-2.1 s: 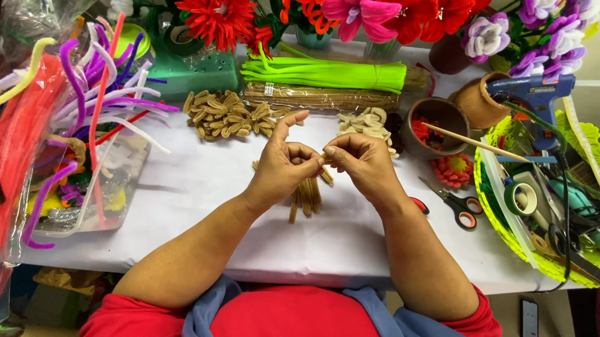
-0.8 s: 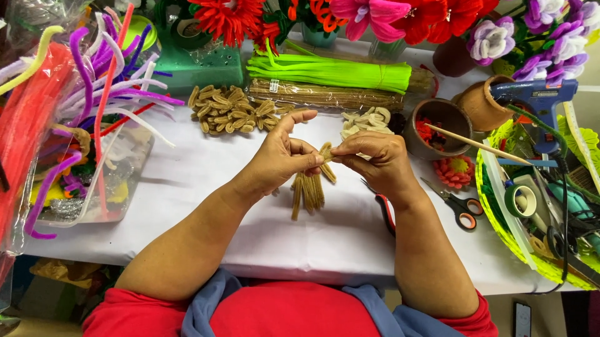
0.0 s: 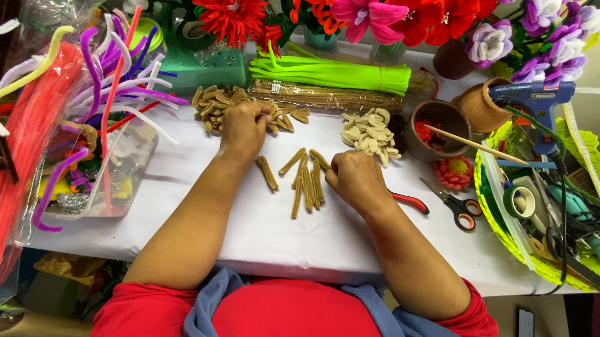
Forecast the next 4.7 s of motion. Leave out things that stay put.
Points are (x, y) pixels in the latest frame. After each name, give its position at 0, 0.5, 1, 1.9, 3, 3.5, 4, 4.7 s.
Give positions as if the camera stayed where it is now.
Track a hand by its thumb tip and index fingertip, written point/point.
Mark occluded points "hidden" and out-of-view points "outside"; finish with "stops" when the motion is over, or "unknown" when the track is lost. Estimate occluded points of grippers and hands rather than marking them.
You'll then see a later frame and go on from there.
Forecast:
tan pipe cleaner piece: (320, 159) (319, 147) (317, 143) (336, 139) (353, 116) (360, 116) (362, 122) (364, 121)
left hand: (271, 119)/(272, 111) (317, 159)/(317, 136) (304, 122)/(312, 112) (332, 156)/(332, 153) (345, 131)/(334, 108) (337, 131)/(317, 100) (340, 132)/(316, 96) (343, 135)/(317, 94)
right hand: (330, 170)/(336, 176) (330, 161)/(326, 158) (323, 154)/(327, 133) (334, 140)/(338, 140) (368, 112)/(380, 106) (353, 124)/(354, 117) (351, 128)/(345, 128) (357, 128)/(351, 128)

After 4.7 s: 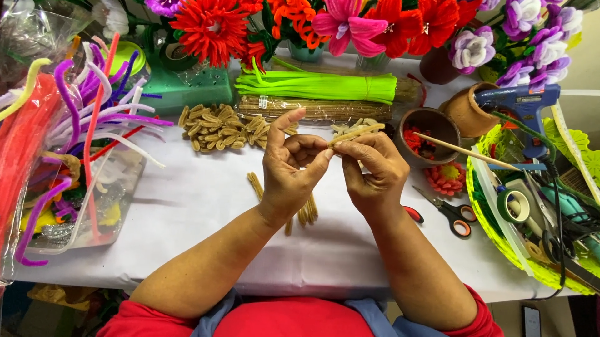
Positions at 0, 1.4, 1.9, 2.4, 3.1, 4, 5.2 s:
tan pipe cleaner piece: (349, 137) (344, 132) (333, 144) (333, 141) (326, 135) (329, 138) (334, 135)
left hand: (328, 151)/(300, 112) (328, 155)/(330, 156) (319, 161)/(321, 162) (321, 156)/(320, 160) (311, 146)/(313, 150) (316, 151)/(317, 152) (328, 145)/(326, 143)
right hand: (341, 145)/(334, 146) (331, 146)/(337, 146) (324, 155)/(320, 160) (324, 149)/(326, 152) (328, 149)/(326, 140) (334, 150)/(333, 149) (347, 132)/(345, 129)

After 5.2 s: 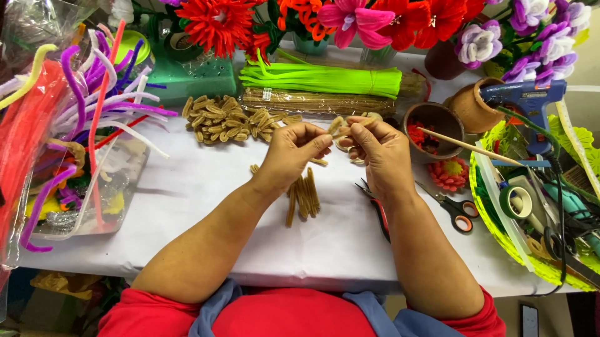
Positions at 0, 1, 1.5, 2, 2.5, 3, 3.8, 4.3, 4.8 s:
left hand: (332, 137)/(330, 136) (332, 137)/(333, 145) (325, 132)/(323, 134) (332, 138)/(332, 141) (331, 136)/(336, 135) (329, 135)/(334, 131) (330, 137)/(334, 135) (336, 151)/(339, 149) (328, 143)/(330, 144)
right hand: (351, 125)/(349, 122) (369, 121)/(369, 118) (364, 122)/(362, 127) (358, 125)/(361, 113) (358, 126)/(363, 120) (345, 134)/(338, 138) (343, 134)/(342, 132) (340, 141)/(344, 141) (334, 144)/(349, 127)

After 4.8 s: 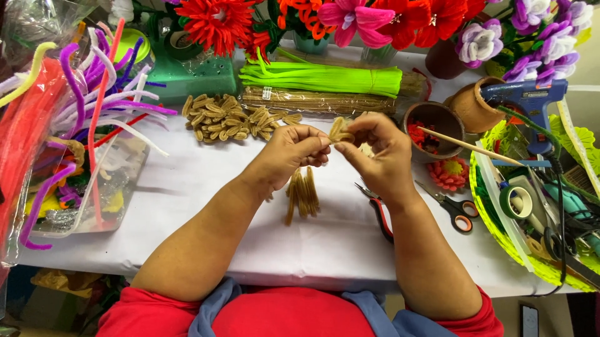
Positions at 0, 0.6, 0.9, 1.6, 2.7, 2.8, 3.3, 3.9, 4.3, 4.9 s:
left hand: (328, 142)/(330, 143) (330, 145)/(331, 145) (330, 147)/(330, 149) (328, 141)/(326, 144) (329, 146)/(326, 149) (329, 148)/(326, 150) (333, 142)/(332, 145) (334, 149)/(334, 151) (328, 137)/(327, 137) (338, 150)/(334, 130)
right hand: (334, 143)/(349, 126) (336, 141)/(334, 142) (338, 153)/(337, 155) (345, 141)/(344, 133) (339, 146)/(340, 144) (339, 147)/(339, 145) (341, 139)/(342, 142) (337, 138)/(337, 143) stops

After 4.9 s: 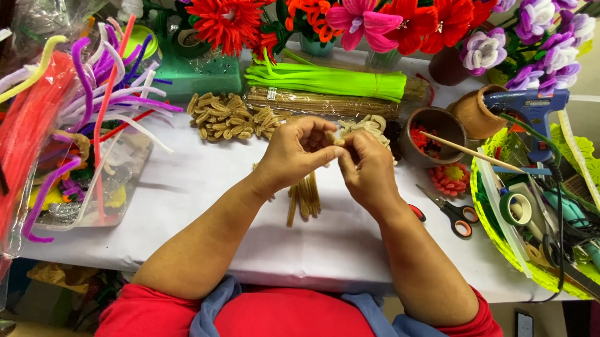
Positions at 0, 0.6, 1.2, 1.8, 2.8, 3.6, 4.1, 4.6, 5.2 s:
red and black pliers: (415, 212) (415, 212) (350, 140) (321, 125) (325, 136) stops
tan pipe cleaner piece: (339, 141) (328, 140) (322, 115) (303, 101) (307, 108) stops
left hand: (343, 151)/(339, 131) (330, 137)/(330, 133) (317, 114)/(325, 104) (299, 102)/(305, 94) (309, 107)/(315, 109) (308, 108)/(313, 110) stops
right hand: (338, 144)/(339, 146) (380, 203)/(397, 184) (349, 161)/(367, 137) (320, 143)/(333, 120) (328, 151)/(332, 141) (323, 152)/(332, 134) stops

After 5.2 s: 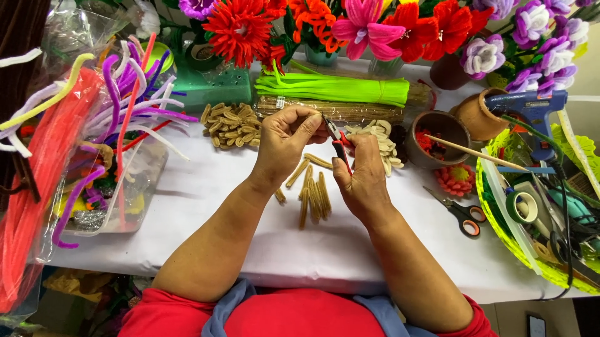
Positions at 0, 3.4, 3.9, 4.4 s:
red and black pliers: (337, 139) (357, 137) (383, 193) (384, 189)
tan pipe cleaner piece: (309, 159) (309, 159) (323, 162) (329, 144)
right hand: (334, 158)/(345, 141) (356, 154)/(371, 138) (382, 207)/(403, 191) (371, 197)/(389, 174)

